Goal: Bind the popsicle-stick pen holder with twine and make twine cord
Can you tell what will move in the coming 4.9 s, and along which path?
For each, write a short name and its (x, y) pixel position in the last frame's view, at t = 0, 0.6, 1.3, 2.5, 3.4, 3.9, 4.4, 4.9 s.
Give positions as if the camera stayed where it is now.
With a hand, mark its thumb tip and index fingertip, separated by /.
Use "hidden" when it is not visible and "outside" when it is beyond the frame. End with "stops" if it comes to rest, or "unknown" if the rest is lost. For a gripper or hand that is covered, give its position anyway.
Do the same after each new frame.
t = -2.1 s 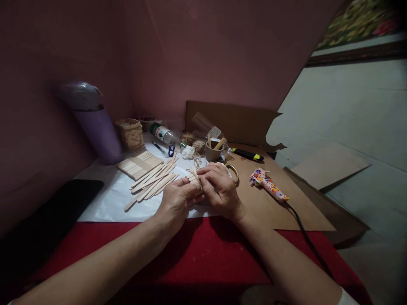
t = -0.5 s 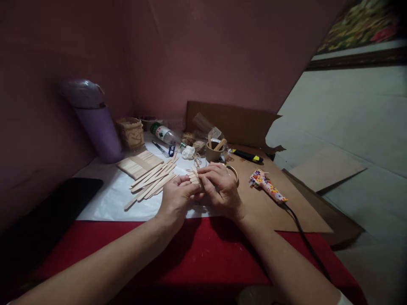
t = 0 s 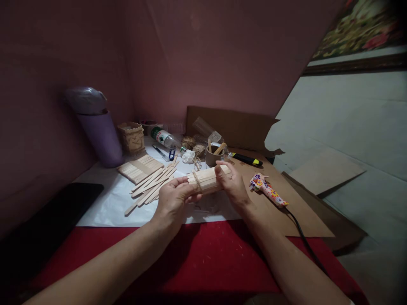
left hand: (200, 185)/(191, 179) (201, 185)/(195, 185) (202, 183)/(197, 186) (202, 186)/(197, 190) (203, 184)/(198, 188) (203, 183)/(198, 185) (203, 178)/(200, 185) (204, 181)/(200, 182)

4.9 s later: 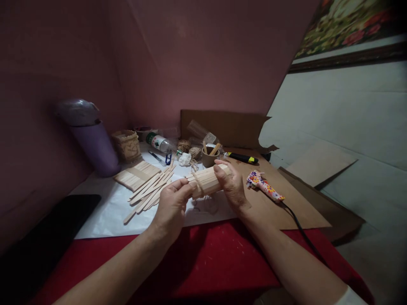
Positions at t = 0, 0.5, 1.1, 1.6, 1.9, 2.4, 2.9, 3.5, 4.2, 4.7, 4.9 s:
left hand: (199, 183)/(196, 184) (200, 185)/(192, 189) (201, 185)/(192, 189) (202, 187)/(196, 187) (201, 187)/(196, 185) (202, 186)/(199, 183) (202, 188)/(198, 183) (203, 187)/(197, 183) (201, 188)/(188, 182) stops

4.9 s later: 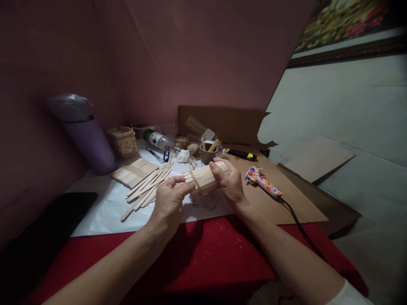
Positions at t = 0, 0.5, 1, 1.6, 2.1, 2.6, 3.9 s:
left hand: (196, 184)/(186, 181) (196, 184)/(185, 181) (196, 184)/(186, 182) (197, 182)/(187, 180) (198, 184)/(187, 181) (199, 185)/(187, 179) (197, 183)/(192, 188)

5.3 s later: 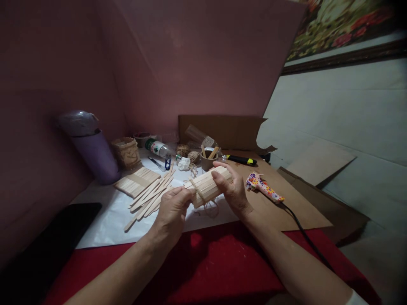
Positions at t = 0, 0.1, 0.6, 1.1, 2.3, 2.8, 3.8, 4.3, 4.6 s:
popsicle-stick pen holder with twine band: (207, 186) (208, 187) (207, 186) (209, 185) (207, 188) (207, 187) (209, 184) (204, 176) (203, 175)
left hand: (197, 189)/(195, 194) (197, 189)/(194, 195) (202, 191)/(199, 193) (202, 191)/(196, 197) (201, 192)/(195, 196) (204, 193)/(197, 194) (204, 192)/(194, 188) (190, 179)/(190, 182) (185, 176)/(186, 179)
right hand: (214, 172)/(213, 165) (214, 172)/(214, 164) (214, 172)/(213, 166) (215, 170)/(215, 165) (213, 171)/(213, 166) (213, 170)/(213, 167) (216, 170)/(217, 164) (206, 188)/(216, 160) (204, 193)/(215, 160)

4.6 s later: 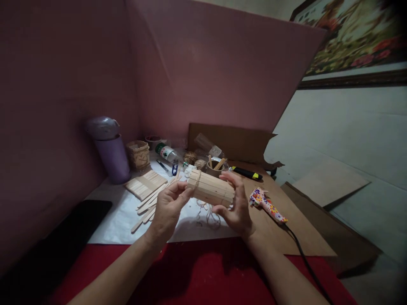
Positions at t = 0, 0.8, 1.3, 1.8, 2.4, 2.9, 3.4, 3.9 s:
left hand: (194, 189)/(194, 191) (196, 192)/(197, 193) (197, 192)/(197, 190) (198, 192)/(198, 192) (198, 195)/(200, 192) (197, 194)/(197, 195) (196, 191)/(198, 183) (197, 191)/(195, 185)
right hand: (209, 207)/(223, 176) (206, 208)/(218, 179) (208, 203)/(216, 179) (212, 199)/(214, 183) (216, 197)/(214, 187) (205, 205)/(212, 178) (208, 198)/(210, 182) (206, 200)/(207, 183)

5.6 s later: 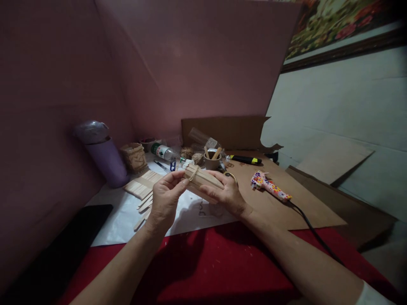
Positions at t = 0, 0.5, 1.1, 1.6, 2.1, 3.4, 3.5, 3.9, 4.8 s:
popsicle-stick pen holder with twine band: (203, 183) (201, 182) (196, 179) (197, 183) (193, 184) (190, 181) (187, 181) (189, 183) (192, 183)
left hand: (191, 179)/(187, 172) (191, 179)/(188, 174) (201, 187)/(189, 163) (208, 196)/(195, 168) (204, 193)/(192, 170) (203, 191)/(186, 165) (201, 188)/(183, 165) (197, 183)/(183, 166) (175, 170)/(181, 171)
right hand: (201, 188)/(202, 173) (199, 189)/(200, 172) (195, 201)/(197, 176) (193, 203)/(195, 172) (193, 201)/(193, 179) (201, 196)/(196, 174) (204, 194)/(197, 173) (218, 171)/(215, 164) (222, 170)/(218, 169)

